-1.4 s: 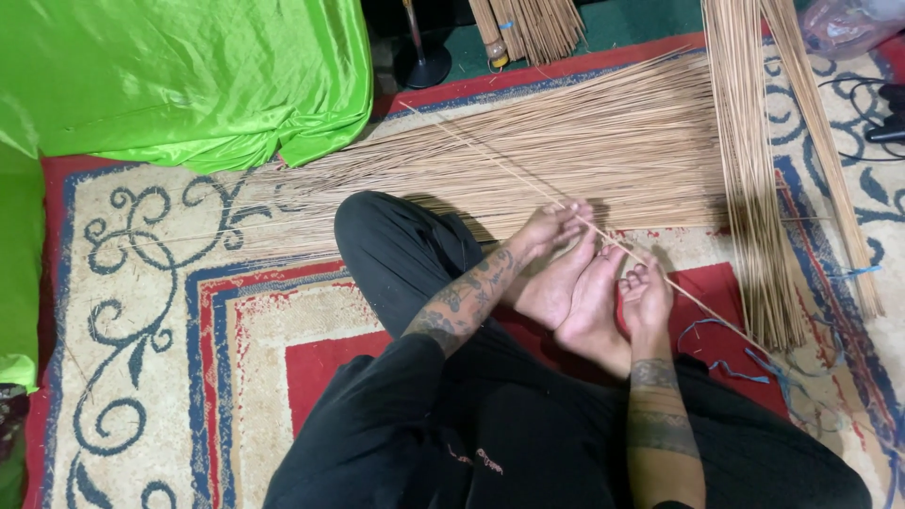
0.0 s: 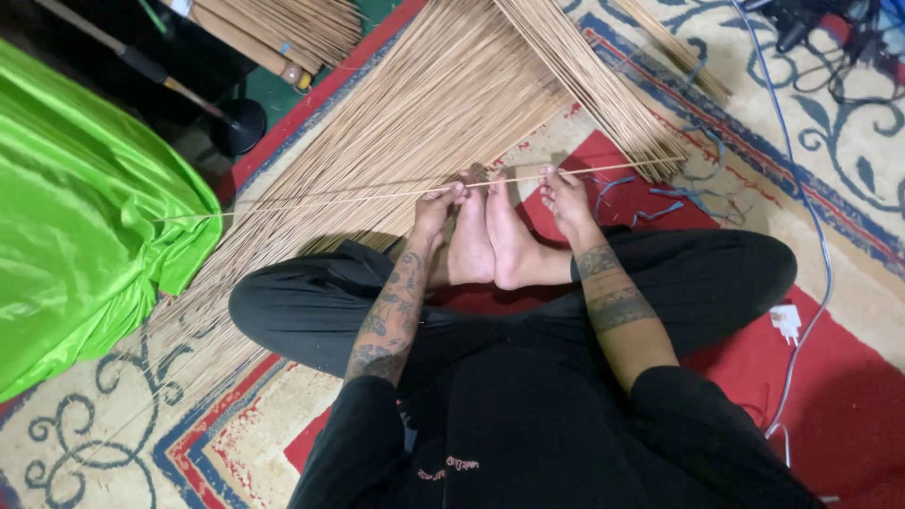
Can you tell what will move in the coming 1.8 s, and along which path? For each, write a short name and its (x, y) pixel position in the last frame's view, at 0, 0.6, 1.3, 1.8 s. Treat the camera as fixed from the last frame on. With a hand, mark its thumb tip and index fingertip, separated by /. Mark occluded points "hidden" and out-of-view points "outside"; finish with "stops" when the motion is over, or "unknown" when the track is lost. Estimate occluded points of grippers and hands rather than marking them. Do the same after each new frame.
long thin palm-rib stick: (421, 192) (425, 196) (407, 198) (403, 197)
left hand: (465, 183)/(464, 186) (461, 187)/(463, 180) (482, 194)/(485, 185) (468, 184)/(469, 177)

